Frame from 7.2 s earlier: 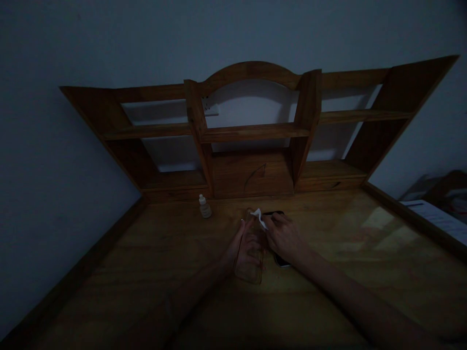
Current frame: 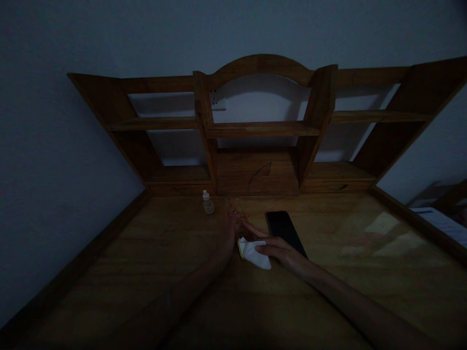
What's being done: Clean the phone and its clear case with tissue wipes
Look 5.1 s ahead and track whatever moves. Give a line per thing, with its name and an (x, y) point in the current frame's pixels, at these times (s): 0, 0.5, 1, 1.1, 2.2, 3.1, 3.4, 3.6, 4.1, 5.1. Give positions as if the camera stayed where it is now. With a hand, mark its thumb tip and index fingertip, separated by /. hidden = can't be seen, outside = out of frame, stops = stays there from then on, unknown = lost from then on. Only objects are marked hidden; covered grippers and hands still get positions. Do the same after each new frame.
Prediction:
clear phone case: (242, 229) (246, 234) (253, 249) (255, 254) (250, 241) (249, 238) (245, 233) (242, 228) (236, 231) (259, 234)
white tissue wipe: (254, 253) (249, 249) (258, 225) (258, 224) (272, 206) (255, 228) (252, 241) (250, 250) (271, 234) (267, 209)
right hand: (255, 248)/(242, 239) (254, 254)/(242, 247) (266, 232)/(253, 224) (268, 231)/(255, 221) (283, 219)/(276, 197) (266, 243)/(252, 231) (263, 259)/(247, 248) (264, 265)/(248, 259) (277, 220)/(264, 220) (271, 226)/(262, 209)

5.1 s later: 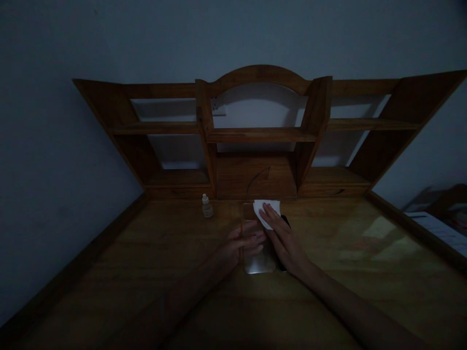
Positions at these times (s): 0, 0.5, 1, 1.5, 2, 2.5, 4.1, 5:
clear phone case: (258, 238) (258, 238) (255, 236) (254, 235) (256, 233) hidden (254, 236) (252, 229)
white tissue wipe: (266, 213) (262, 217) (254, 226) (251, 234) (254, 230) (254, 228) (256, 226) (250, 245)
left hand: (257, 238)/(258, 223) (258, 247)/(259, 220) (246, 223)/(253, 222) (256, 237)/(255, 225) (258, 241)/(257, 221) unknown
right hand: (270, 230)/(261, 213) (265, 236)/(255, 215) (260, 249)/(246, 227) (252, 264)/(254, 221) (256, 247)/(249, 222) (259, 240)/(250, 220) (256, 246)/(245, 226) (252, 262)/(234, 261)

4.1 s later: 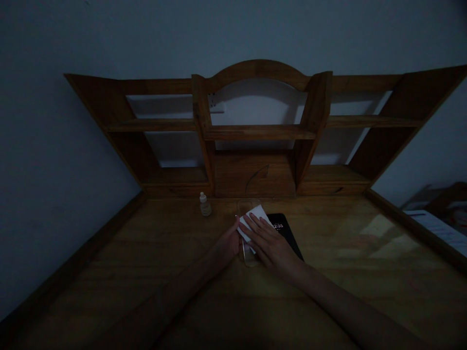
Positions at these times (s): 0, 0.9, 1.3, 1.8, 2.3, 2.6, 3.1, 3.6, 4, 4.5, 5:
white tissue wipe: (253, 225) (248, 243) (248, 252) (259, 239) (261, 225) (265, 213) (266, 212) (266, 212) (266, 212) (263, 217) (260, 228)
left hand: (242, 218)/(254, 215) (248, 229)/(252, 216) (248, 226)/(254, 217) (250, 233)/(254, 219) (250, 234)/(253, 221) (252, 235)/(256, 222) (252, 234)/(253, 224) (251, 234)/(251, 223) (251, 233)/(251, 225) (247, 229)/(251, 218) (246, 227)/(249, 216)
right hand: (254, 244)/(242, 224) (249, 260)/(230, 260) (249, 266)/(233, 256) (256, 247)/(244, 241) (264, 235)/(254, 223) (271, 228)/(258, 216) (270, 229)/(259, 214) (270, 229)/(258, 215) (270, 229)/(258, 215) (267, 233)/(255, 219) (262, 242)/(249, 236)

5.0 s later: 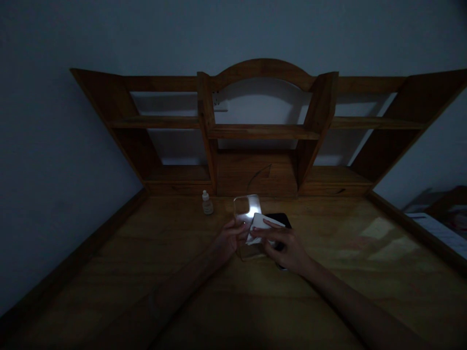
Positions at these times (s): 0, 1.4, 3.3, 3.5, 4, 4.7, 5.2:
clear phone case: (250, 227) (248, 226) (248, 226) (248, 225) (249, 224) (257, 235) (256, 232)
white tissue wipe: (263, 227) (261, 240) (261, 242) (261, 241) (263, 234) (268, 215) (262, 217)
left hand: (248, 226)/(252, 215) (247, 222)/(250, 215) (250, 226)/(247, 228) (249, 226)/(245, 230) (247, 222)/(251, 220) (253, 232)/(263, 228) (249, 229)/(254, 224)
right hand: (265, 241)/(252, 235) (264, 254)/(254, 255) (264, 253)/(254, 254) (264, 253)/(254, 254) (263, 246)/(249, 242) (272, 228)/(263, 214) (263, 238)/(249, 224)

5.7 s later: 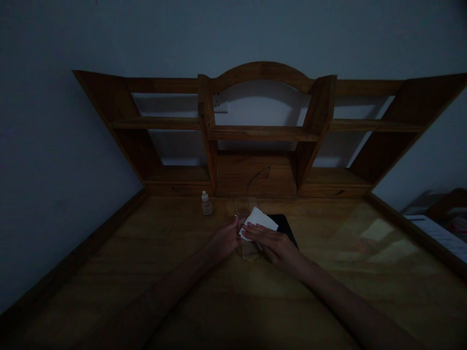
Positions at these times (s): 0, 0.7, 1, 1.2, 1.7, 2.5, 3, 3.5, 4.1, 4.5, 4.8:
white tissue wipe: (258, 224) (257, 215) stops
right hand: (260, 244)/(244, 233) (264, 232)/(252, 218) (270, 229)/(257, 214) (275, 228)/(261, 213) (276, 227)/(263, 213) (275, 228)/(263, 212) (275, 228)/(262, 213) (274, 228)/(262, 213) (273, 229)/(261, 215) (273, 229)/(261, 214) (272, 231)/(257, 216)

